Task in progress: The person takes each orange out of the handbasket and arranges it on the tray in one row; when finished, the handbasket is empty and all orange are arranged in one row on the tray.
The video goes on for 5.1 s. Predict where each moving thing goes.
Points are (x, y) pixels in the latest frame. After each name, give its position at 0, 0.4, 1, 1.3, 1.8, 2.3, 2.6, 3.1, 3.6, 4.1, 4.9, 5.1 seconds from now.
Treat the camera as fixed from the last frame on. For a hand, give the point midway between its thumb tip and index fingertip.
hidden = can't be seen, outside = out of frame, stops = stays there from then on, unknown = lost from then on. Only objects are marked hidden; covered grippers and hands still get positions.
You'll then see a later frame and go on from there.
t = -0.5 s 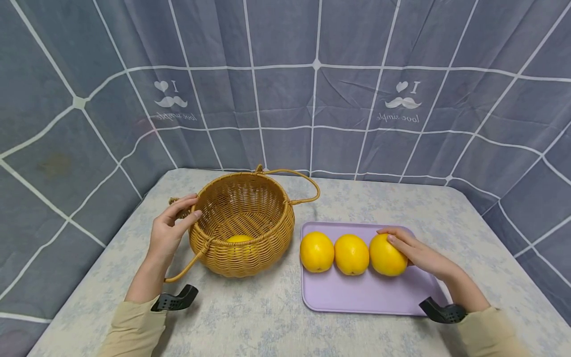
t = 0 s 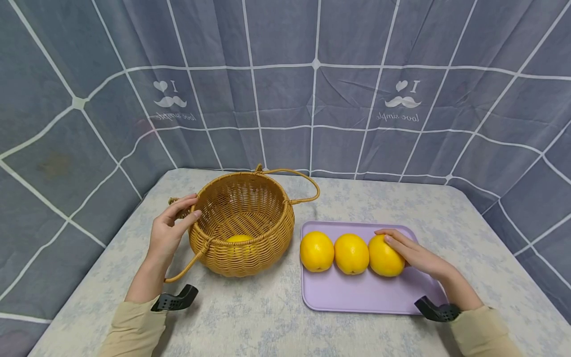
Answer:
right hand: (379, 238) (377, 238) (377, 236) (379, 232) (359, 202) (317, 181) (287, 169) (233, 158) (212, 169) (210, 203) (223, 236) (227, 239)

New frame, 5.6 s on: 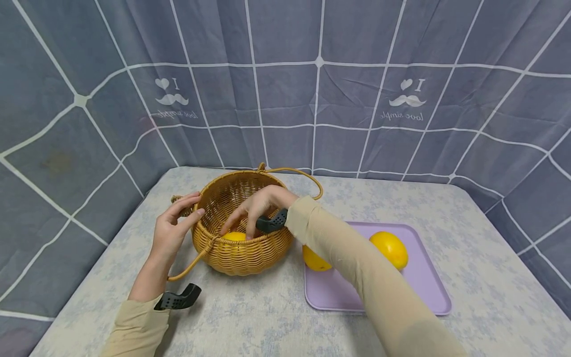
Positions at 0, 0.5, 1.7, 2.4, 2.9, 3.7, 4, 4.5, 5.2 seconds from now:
yellow orange: (236, 240) (232, 238) (230, 231) (256, 189) (319, 183) (414, 226) (427, 238) (433, 250) (428, 256)
right hand: (230, 238) (226, 235) (227, 228) (254, 180) (320, 173) (421, 219) (436, 231) (439, 242) (432, 246)

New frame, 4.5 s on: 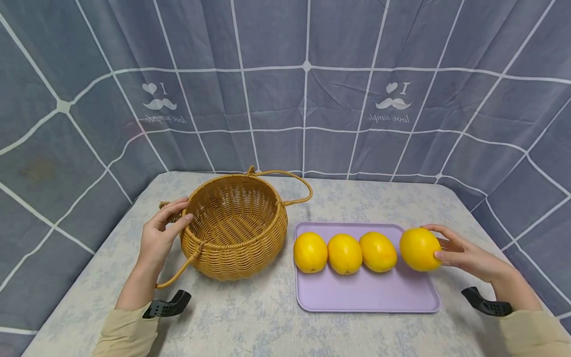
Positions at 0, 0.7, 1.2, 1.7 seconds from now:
right hand: (426, 241) (420, 245) (415, 248) (415, 245)

